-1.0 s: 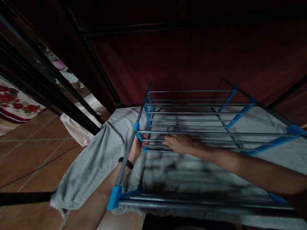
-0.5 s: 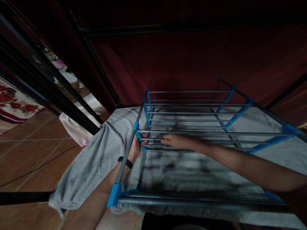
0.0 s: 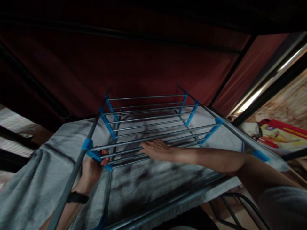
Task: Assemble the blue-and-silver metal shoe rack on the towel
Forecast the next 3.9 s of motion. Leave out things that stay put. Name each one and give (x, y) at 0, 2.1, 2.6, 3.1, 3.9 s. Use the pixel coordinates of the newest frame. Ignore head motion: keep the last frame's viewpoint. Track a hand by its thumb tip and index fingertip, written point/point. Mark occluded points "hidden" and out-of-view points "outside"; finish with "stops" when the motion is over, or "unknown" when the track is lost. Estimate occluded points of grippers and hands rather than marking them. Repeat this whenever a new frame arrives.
blue-and-silver metal shoe rack: (154, 139) (156, 137) (161, 140) (161, 139) (165, 142)
left hand: (100, 148)/(106, 154) (100, 149)/(104, 154) (99, 157)/(106, 160) (111, 167)/(110, 162) outside
right hand: (140, 152)/(143, 150) (140, 152)/(143, 149) (178, 157)/(168, 151) unknown

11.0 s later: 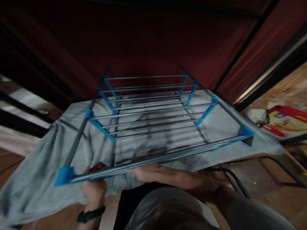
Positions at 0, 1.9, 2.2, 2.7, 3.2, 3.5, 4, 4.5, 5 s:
right hand: (131, 174)/(128, 174) (208, 160)/(209, 159) (216, 154)/(216, 149) (212, 154)/(210, 149) (212, 153)/(211, 154) (212, 155)/(210, 155) (211, 156)/(210, 155) (209, 156)/(209, 151) (208, 156)/(209, 152)

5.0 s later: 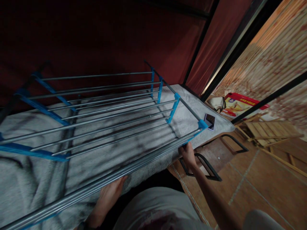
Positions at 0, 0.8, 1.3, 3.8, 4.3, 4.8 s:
blue-and-silver metal shoe rack: (117, 124) (117, 124) (117, 124) (124, 124) stops
left hand: (122, 179)/(126, 177) (122, 179)/(126, 176) (124, 177)/(126, 174) (55, 217)/(54, 212) (63, 216)/(63, 209) unknown

